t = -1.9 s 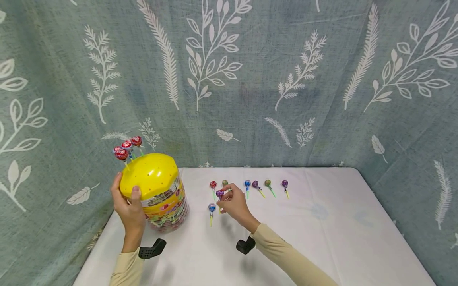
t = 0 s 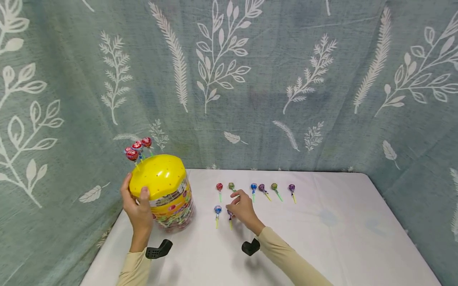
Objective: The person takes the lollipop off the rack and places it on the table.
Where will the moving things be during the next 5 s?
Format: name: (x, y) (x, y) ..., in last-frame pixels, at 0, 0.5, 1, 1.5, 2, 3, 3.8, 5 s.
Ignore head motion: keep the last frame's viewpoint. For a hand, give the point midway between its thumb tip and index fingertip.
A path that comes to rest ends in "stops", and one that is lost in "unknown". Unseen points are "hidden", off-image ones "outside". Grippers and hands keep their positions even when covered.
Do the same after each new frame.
red lollipop with green stick: (147, 143) (147, 143) (147, 143) (147, 143) (147, 143) (148, 144) (167, 134) (220, 166)
right hand: (220, 200) (214, 182) (203, 169) (182, 155) (158, 146) (138, 146) (157, 136) (208, 167)

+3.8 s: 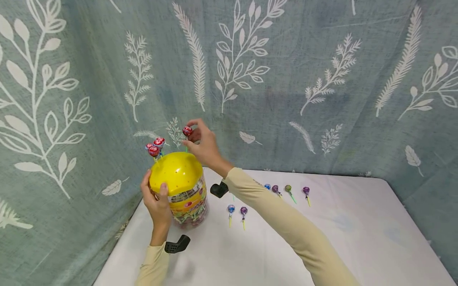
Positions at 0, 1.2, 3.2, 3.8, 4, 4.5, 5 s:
red lollipop with green stick: (188, 132) (241, 166) (264, 212) (252, 221) stops
right hand: (177, 134) (226, 166) (251, 212) (248, 206) (248, 200) (240, 183) (221, 169)

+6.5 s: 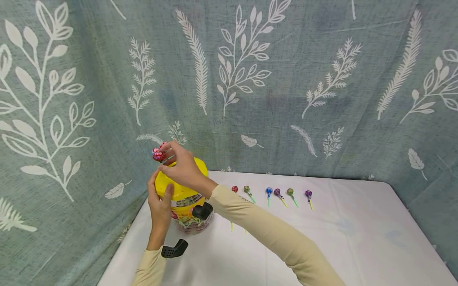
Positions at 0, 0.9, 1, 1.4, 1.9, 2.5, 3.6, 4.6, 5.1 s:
red lollipop with yellow stick: (158, 156) (161, 149) (161, 147) (178, 149) (204, 154) (221, 175) (256, 191) (270, 212) (270, 225)
right hand: (152, 159) (154, 151) (156, 148) (172, 150) (195, 155) (212, 174) (245, 192) (260, 214) (246, 196)

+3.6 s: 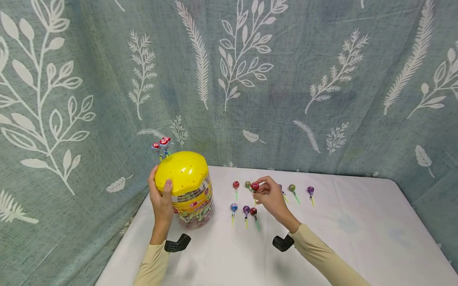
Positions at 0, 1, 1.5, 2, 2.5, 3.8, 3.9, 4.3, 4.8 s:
red lollipop with yellow stick: (255, 188) (270, 207) (264, 218) stops
blue lollipop with yellow stick: (165, 143) (165, 143) (165, 143) (165, 143) (165, 143) (164, 142) (166, 138) (186, 127) (205, 139)
right hand: (245, 188) (261, 210) (246, 192) (218, 167) (188, 149) (154, 147) (155, 142) (173, 132) (194, 144)

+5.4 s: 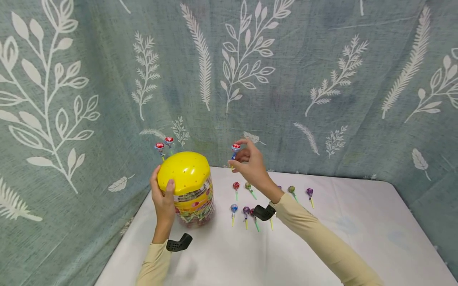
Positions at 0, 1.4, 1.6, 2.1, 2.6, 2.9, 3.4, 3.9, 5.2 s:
blue lollipop with yellow stick: (235, 149) (278, 191) (282, 202) (286, 214) (282, 217) stops
right hand: (223, 153) (267, 195) (271, 203) (277, 215) (270, 203) (259, 192) (232, 167) (206, 148) (162, 146)

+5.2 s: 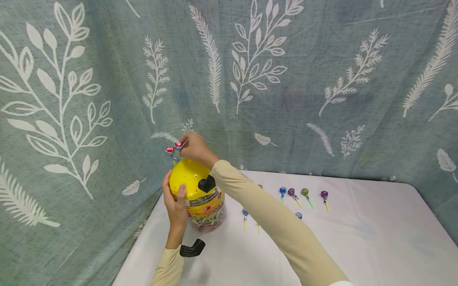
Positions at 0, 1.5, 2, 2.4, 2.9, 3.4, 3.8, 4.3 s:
blue lollipop with green stick: (179, 145) (212, 142) (245, 155) (266, 165) (289, 179) (305, 194) (311, 211) (315, 218)
right hand: (173, 150) (204, 144) (234, 156) (255, 166) (278, 181) (294, 195) (301, 210) (306, 217)

